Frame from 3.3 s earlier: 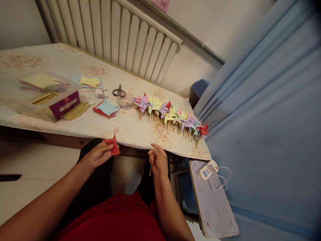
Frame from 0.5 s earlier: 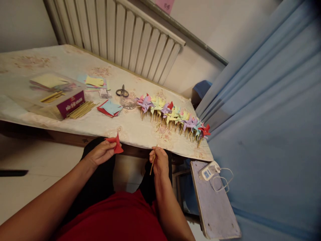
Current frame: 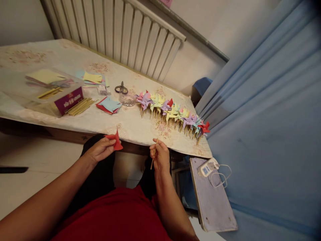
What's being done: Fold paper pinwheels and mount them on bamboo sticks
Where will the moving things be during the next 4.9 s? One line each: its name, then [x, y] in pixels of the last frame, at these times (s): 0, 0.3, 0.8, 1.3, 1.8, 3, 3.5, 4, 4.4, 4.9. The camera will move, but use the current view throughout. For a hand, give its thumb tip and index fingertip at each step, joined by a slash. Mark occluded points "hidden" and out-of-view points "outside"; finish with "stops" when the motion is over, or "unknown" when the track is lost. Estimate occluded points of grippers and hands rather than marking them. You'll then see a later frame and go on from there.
red paper pinwheel: [117, 141] [116, 141] [116, 140] [116, 141] [136, 145] [128, 148] stops
bamboo stick: [154, 155] [155, 153] [157, 154] [156, 154] [145, 150] [134, 149] stops
left hand: [119, 142]/[117, 138] [118, 142]/[117, 138] [118, 142]/[117, 138] [118, 141]/[117, 138] [137, 146]/[134, 145] [134, 149]/[128, 148] stops
right hand: [155, 143]/[154, 140] [158, 140]/[155, 140] [160, 141]/[155, 144] [157, 142]/[155, 141] [145, 147]/[143, 142] [133, 151]/[134, 150] stops

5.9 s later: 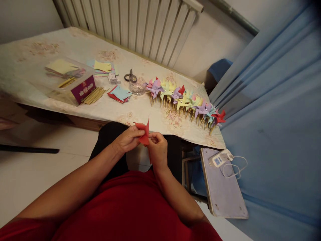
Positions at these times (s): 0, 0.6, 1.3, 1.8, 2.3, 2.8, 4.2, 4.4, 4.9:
red paper pinwheel: [145, 133] [142, 126] [145, 127] [146, 128] [147, 128] [150, 127] [150, 124] [150, 124] [156, 123]
bamboo stick: hidden [145, 139] [148, 140] [149, 139] [149, 139] [151, 141] [150, 138] [151, 137] [153, 135]
left hand: [146, 133]/[145, 132] [144, 126]/[141, 125] [145, 127]/[141, 129] [144, 127]/[140, 130] unknown
right hand: [144, 137]/[147, 138] [145, 144]/[145, 143] [149, 146]/[149, 147] [150, 145]/[150, 147] [150, 146]/[150, 147] [150, 145]/[150, 145] [149, 141]/[150, 143] [150, 141]/[150, 142] [153, 138]/[152, 140]

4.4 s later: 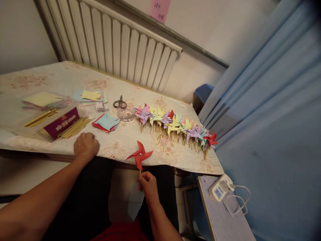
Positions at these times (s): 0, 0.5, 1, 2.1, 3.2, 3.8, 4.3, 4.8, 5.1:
red paper pinwheel: [140, 155] [146, 154] [153, 129] [151, 119] stops
bamboo stick: [140, 173] [144, 169] [150, 142] [149, 130] stops
right hand: [139, 177]/[139, 179] [143, 174]/[142, 177] [150, 146]/[149, 148] [149, 133]/[147, 134] [149, 133]/[147, 134] [149, 133]/[147, 134] [149, 133]/[148, 134] [149, 140]/[146, 141] [141, 144]/[139, 146]

